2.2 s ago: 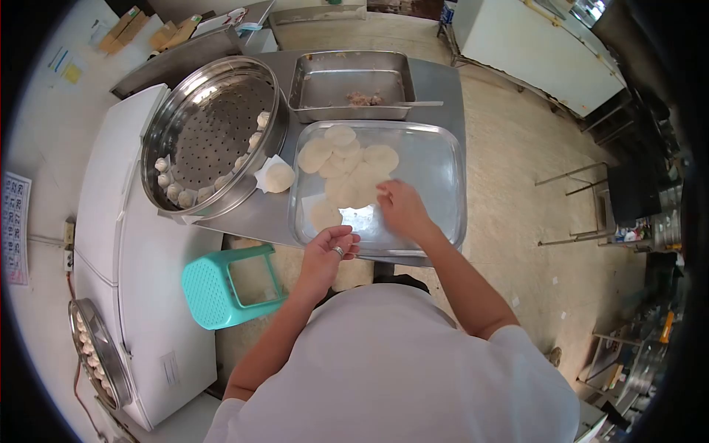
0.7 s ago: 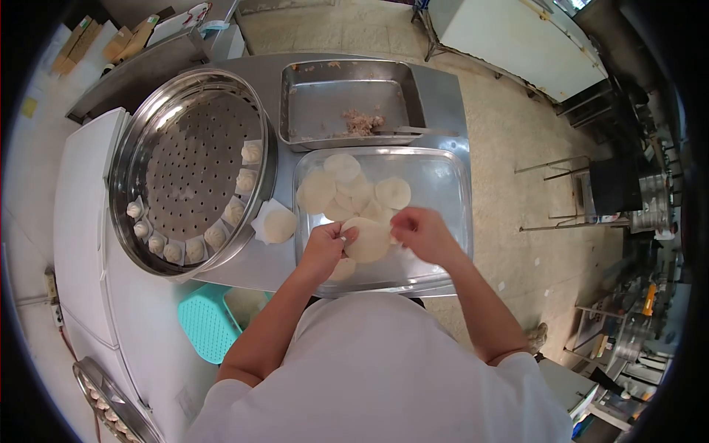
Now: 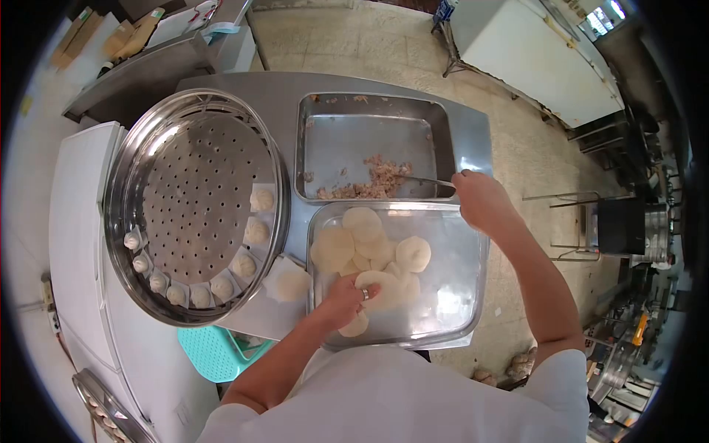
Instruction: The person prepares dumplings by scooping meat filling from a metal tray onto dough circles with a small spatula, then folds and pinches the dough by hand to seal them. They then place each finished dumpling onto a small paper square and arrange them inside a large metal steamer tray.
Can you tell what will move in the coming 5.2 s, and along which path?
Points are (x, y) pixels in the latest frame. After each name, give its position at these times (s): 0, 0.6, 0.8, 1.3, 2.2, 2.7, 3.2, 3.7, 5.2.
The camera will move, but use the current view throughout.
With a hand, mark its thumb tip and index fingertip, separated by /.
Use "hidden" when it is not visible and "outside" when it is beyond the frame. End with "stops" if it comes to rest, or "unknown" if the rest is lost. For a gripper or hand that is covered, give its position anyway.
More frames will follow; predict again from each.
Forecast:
round dough wrapper: (379, 290) (375, 281) (375, 279) (363, 272) (360, 224) (349, 218) (350, 239) (335, 250) (327, 242)
small metal spatula: (432, 182) (399, 176) (406, 183) (409, 174) (399, 207) (389, 236) (400, 243) (384, 192) (348, 188)
left hand: (377, 290)/(379, 285) (371, 263)/(383, 264) (368, 259)/(383, 261) (356, 249)/(373, 252) (329, 203)/(359, 200) (327, 206)/(341, 200) (311, 210)/(352, 215) (333, 248)/(336, 232) (305, 227)/(331, 227)
right hand: (467, 197)/(462, 192) (433, 177)/(425, 173) (430, 185)/(425, 185) (444, 175)/(440, 177) (430, 231)/(415, 217) (432, 280)/(422, 257) (442, 260)/(425, 247) (425, 204)/(409, 195) (381, 189)/(363, 183)

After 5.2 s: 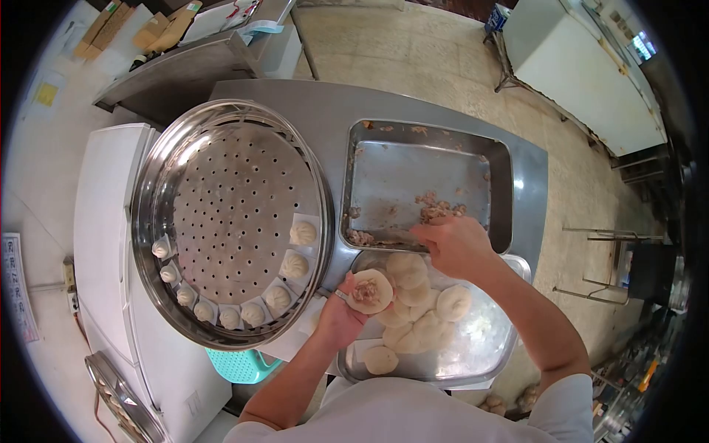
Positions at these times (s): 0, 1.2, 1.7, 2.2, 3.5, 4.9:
round dough wrapper: (369, 291) (380, 278) (397, 266) (399, 256) (392, 262) (399, 349)
small metal spatula: (399, 236) (427, 311) (447, 270) (467, 286) (468, 306) (430, 334)
left hand: (348, 275)/(375, 275) (365, 264)/(384, 257) (380, 254)/(398, 245) (367, 236)/(401, 232) (385, 250)/(397, 241) (359, 320)/(414, 329)
right hand: (434, 243)/(416, 234) (447, 366)/(439, 354) (461, 336)/(463, 315) (478, 355)/(480, 332) (471, 362)/(469, 339) (472, 386)/(465, 377)

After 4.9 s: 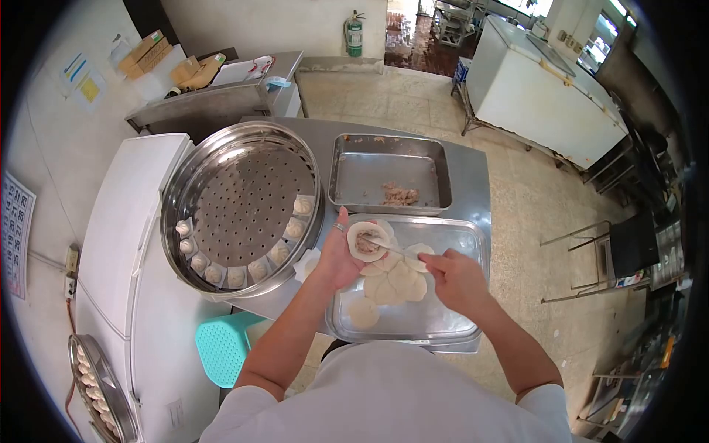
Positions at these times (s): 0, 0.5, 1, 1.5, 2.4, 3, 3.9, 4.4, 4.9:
round dough wrapper: (368, 240) (360, 225) (366, 230) (351, 243) (383, 271) (453, 309) (437, 309) (413, 305) (414, 323)
small metal spatula: (394, 250) (396, 246) (402, 235) (407, 208) (446, 203) stops
left hand: (339, 209)/(376, 225) (334, 200)/(365, 207) (355, 204)/(372, 212) (361, 248)/(360, 229) (389, 271)/(396, 262) (460, 311)/(463, 301) (440, 306)/(444, 300) (417, 302)/(421, 294) (422, 322)/(423, 317)
right hand: (431, 269)/(422, 259) (416, 269)/(411, 258) (433, 258)/(424, 244) (428, 213)/(427, 212) (398, 288)/(392, 294) (469, 315)/(460, 321) (454, 311)/(450, 309) (434, 313)/(430, 310) (439, 328)/(436, 328)

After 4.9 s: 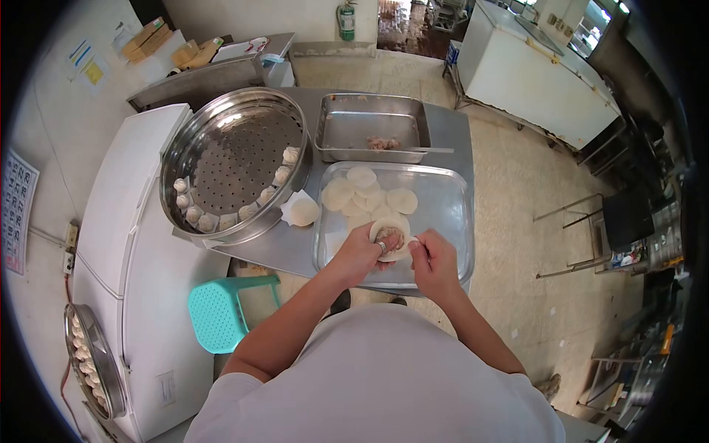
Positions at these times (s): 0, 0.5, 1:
round dough wrapper: (390, 238) (396, 255) (394, 249)
left hand: (398, 237)/(400, 236) (400, 246)/(407, 249) (400, 246)/(401, 245)

